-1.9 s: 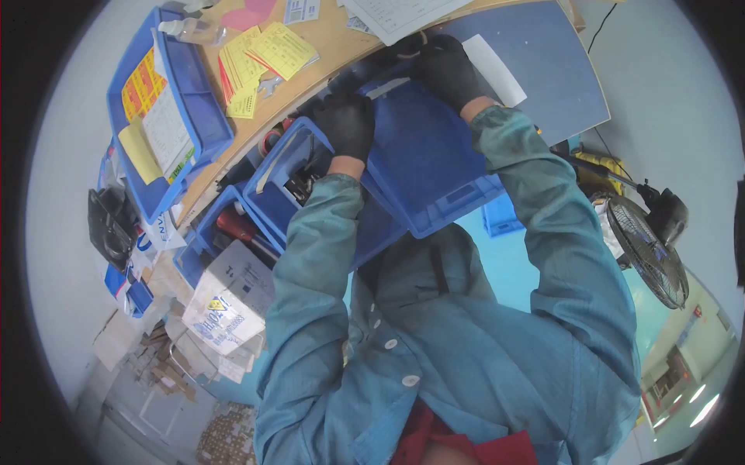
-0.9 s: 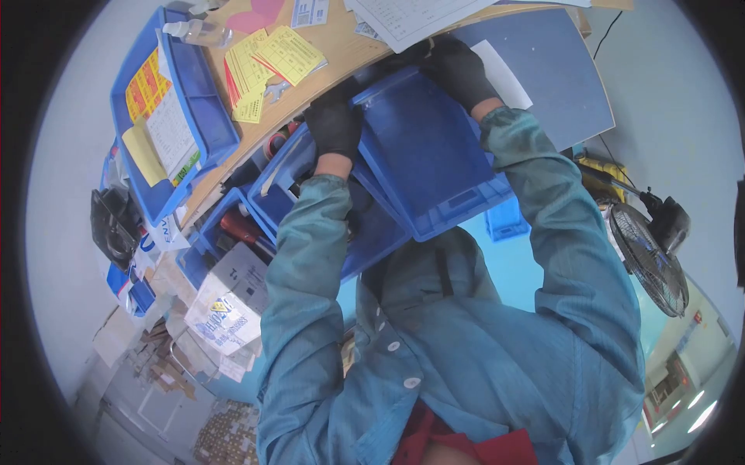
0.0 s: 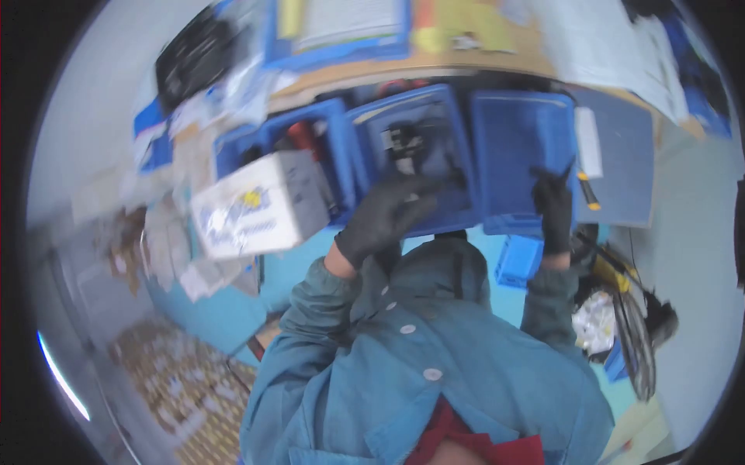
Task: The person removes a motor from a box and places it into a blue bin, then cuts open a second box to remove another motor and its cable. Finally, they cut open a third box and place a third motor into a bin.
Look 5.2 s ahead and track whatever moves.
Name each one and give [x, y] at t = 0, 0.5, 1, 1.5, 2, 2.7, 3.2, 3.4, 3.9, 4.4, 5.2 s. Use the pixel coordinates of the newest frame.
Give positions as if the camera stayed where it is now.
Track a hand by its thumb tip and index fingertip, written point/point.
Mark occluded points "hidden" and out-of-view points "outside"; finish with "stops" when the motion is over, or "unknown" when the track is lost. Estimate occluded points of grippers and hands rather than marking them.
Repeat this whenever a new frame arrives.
white HAOZHI cardboard box: [261, 206] [250, 210] [271, 195] [230, 239] [220, 182] [211, 192] [205, 194] [207, 191] [206, 191] [208, 189] [201, 194]
dark slim knife: hidden hidden hidden hidden hidden [192, 205] [162, 218] [163, 220] [164, 223] [171, 215] [178, 246]
left hand: [426, 185]/[431, 182] [199, 260]/[205, 253] [228, 240]/[226, 225] [183, 266]/[197, 288] [177, 214]/[190, 234] [181, 190]/[185, 181] [174, 199]/[178, 186] [174, 198]/[180, 186] [173, 197]/[180, 188] [177, 195]/[184, 186] [177, 195]/[175, 199]
right hand: [535, 185]/[529, 161] [326, 227]/[320, 236] [336, 235]/[326, 234] [270, 253]/[284, 267] [237, 190]/[255, 164] [193, 213]/[199, 193] [166, 232]/[164, 221] [145, 256]/[159, 221] [163, 225]/[164, 221] [172, 214]/[171, 214] [176, 242]/[179, 242]

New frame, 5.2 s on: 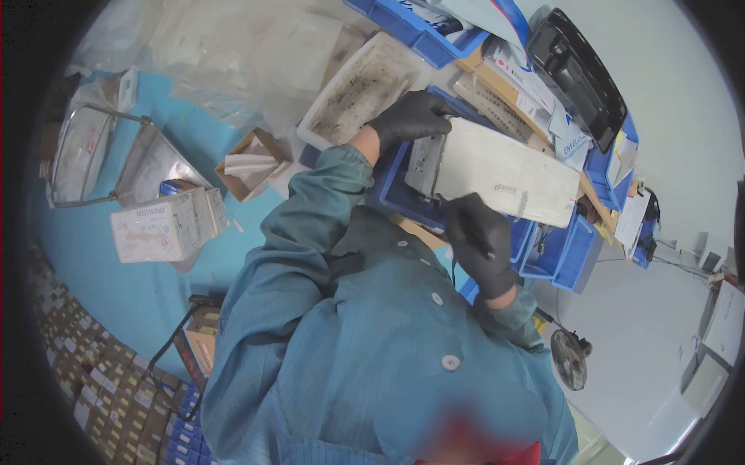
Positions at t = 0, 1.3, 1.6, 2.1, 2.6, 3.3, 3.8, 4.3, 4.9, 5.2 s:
white HAOZHI cardboard box: [496, 172] [541, 188] [541, 188] [541, 187] [542, 187] [533, 187] [525, 180] [525, 184] [555, 208] [547, 208]
dark slim knife: [456, 219] [591, 233] [589, 227] [587, 224] [593, 245] [544, 259] [517, 241] [507, 251] [511, 251] [516, 259]
left hand: [442, 125]/[429, 123] [508, 215]/[536, 161] unknown
right hand: [453, 210]/[452, 212] [594, 229]/[595, 214] [590, 224]/[591, 210] [589, 220]/[587, 209] [592, 246]/[583, 246] [558, 298]/[538, 266] [519, 260]/[515, 257] [510, 266]/[509, 263] [513, 273]/[509, 269] [519, 276]/[515, 274]

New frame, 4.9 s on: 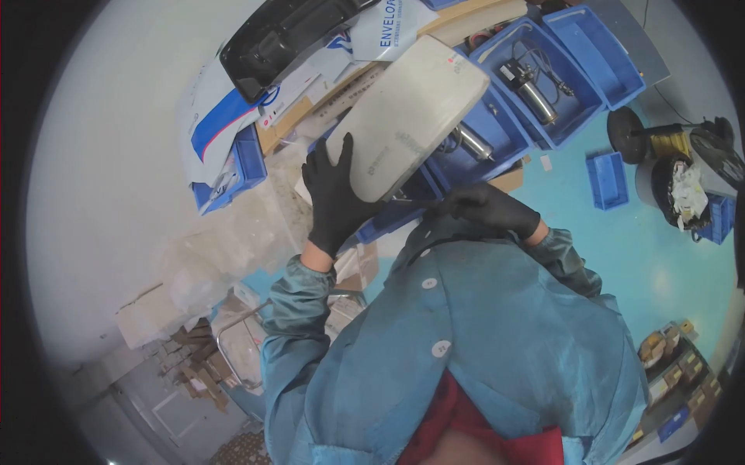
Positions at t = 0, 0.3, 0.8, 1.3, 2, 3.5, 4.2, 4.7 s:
white HAOZHI cardboard box: [399, 121] [404, 127] [404, 127] [407, 128] [402, 132] stops
left hand: [397, 195]/[351, 138] [399, 197]/[354, 144] [397, 200]/[361, 146] [399, 204]/[362, 144] [375, 208]/[377, 161] [378, 202]/[382, 154] [380, 201]/[382, 154] [380, 205]/[337, 139]

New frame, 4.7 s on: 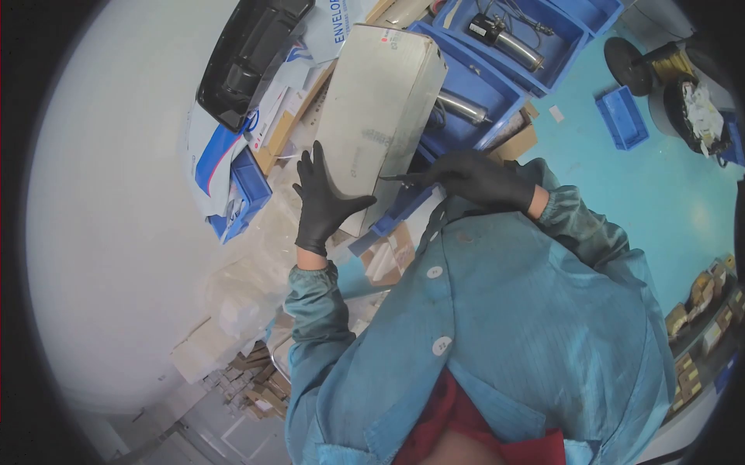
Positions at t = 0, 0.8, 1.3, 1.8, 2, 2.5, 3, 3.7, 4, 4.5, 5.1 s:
white HAOZHI cardboard box: [377, 122] [373, 120] [372, 116] [361, 123] [365, 118] [388, 110] [412, 120] [377, 128] [393, 136] [405, 134] [401, 114]
dark slim knife: [405, 178] [465, 74] [459, 71] [460, 64] [470, 50] hidden hidden hidden hidden hidden hidden
left hand: [373, 194]/[315, 143] [385, 193]/[317, 142] [373, 194]/[323, 139] [281, 160]/[280, 154] [278, 152]/[276, 140] [280, 141]/[277, 122] [286, 147]/[292, 116] [208, 164]/[204, 153] [257, 165]/[257, 133] [230, 198]/[213, 166] [437, 184]/[409, 139]
right hand: [443, 179]/[423, 184] [488, 84]/[480, 94] [451, 95]/[442, 91] [442, 74]/[455, 59] [458, 57]/[472, 51] [459, 102]/[467, 71] [466, 117]/[453, 113] [457, 138]/[457, 116] [477, 127]/[482, 130] [453, 130]/[452, 118] [478, 152]/[481, 150]

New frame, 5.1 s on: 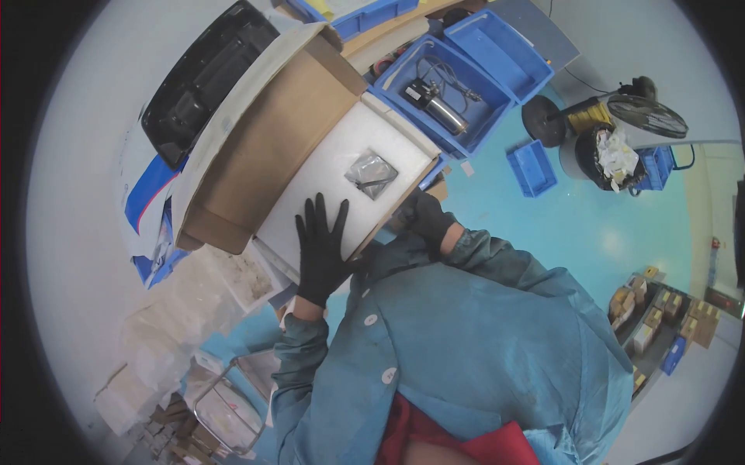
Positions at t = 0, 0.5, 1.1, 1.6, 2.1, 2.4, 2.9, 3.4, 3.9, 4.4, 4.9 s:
white HAOZHI cardboard box: [338, 174] [328, 192] [324, 206] stops
dark slim knife: hidden [471, 184] [430, 164] [315, 234] [335, 228] hidden hidden hidden [246, 70] [100, 106] hidden
white foam sheet with square hole: [346, 186] [341, 193] [340, 184] [274, 158] stops
black and silver motor with cable: [340, 223] [340, 223] [340, 223] [340, 223] [340, 223] [340, 223] [342, 222] [324, 239] [287, 278] [274, 299] [322, 233]
clear plastic bag: [326, 195] [326, 195] [326, 195] [326, 195] [326, 195] [326, 195] [326, 195] [326, 195] [326, 195] [336, 207] [368, 190]
left hand: [370, 244]/[348, 201] [354, 251]/[337, 202] [305, 269]/[293, 220] [282, 258]/[286, 241] [309, 259]/[287, 233] [296, 255]/[287, 237] [292, 255]/[289, 239] [288, 260]/[297, 246] [328, 271]/[295, 236] [332, 264]/[293, 232] [339, 259]/[294, 235]
right hand: [403, 213]/[407, 211] [462, 195]/[446, 192] [416, 183]/[430, 215] [313, 199]/[294, 190] [346, 232]/[356, 222] [341, 234]/[359, 227] [348, 229]/[364, 224] [319, 241]/[311, 230] [290, 141]/[306, 164] [179, 146]/[230, 169] unknown

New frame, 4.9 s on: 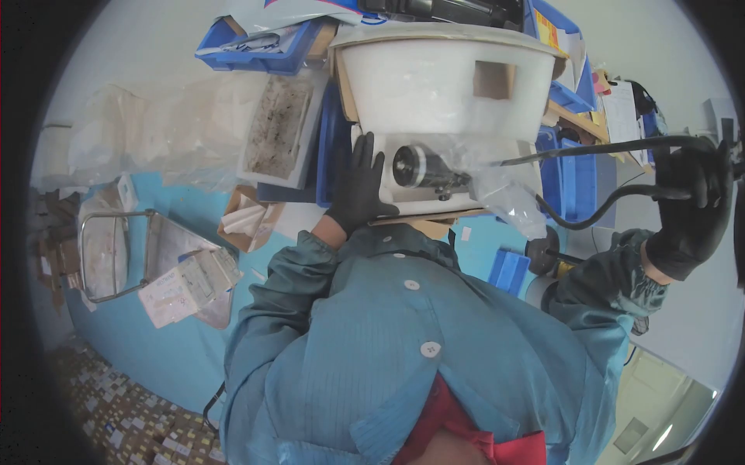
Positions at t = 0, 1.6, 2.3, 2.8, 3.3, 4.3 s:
dark slim knife: [728, 145] [680, 172] [496, 180] [533, 138] [441, 97] [459, 131]
black and silver motor with cable: [448, 177] [396, 151] [391, 158] [395, 172] [407, 183] [391, 187]
clear plastic bag: [489, 184] hidden [441, 159] [450, 145] [381, 121] [418, 124]
right hand: [714, 161]/[705, 171] [650, 155]/[640, 162] [501, 166]/[488, 150] [527, 144]/[521, 135] [435, 139]/[422, 122] [443, 159]/[423, 137]

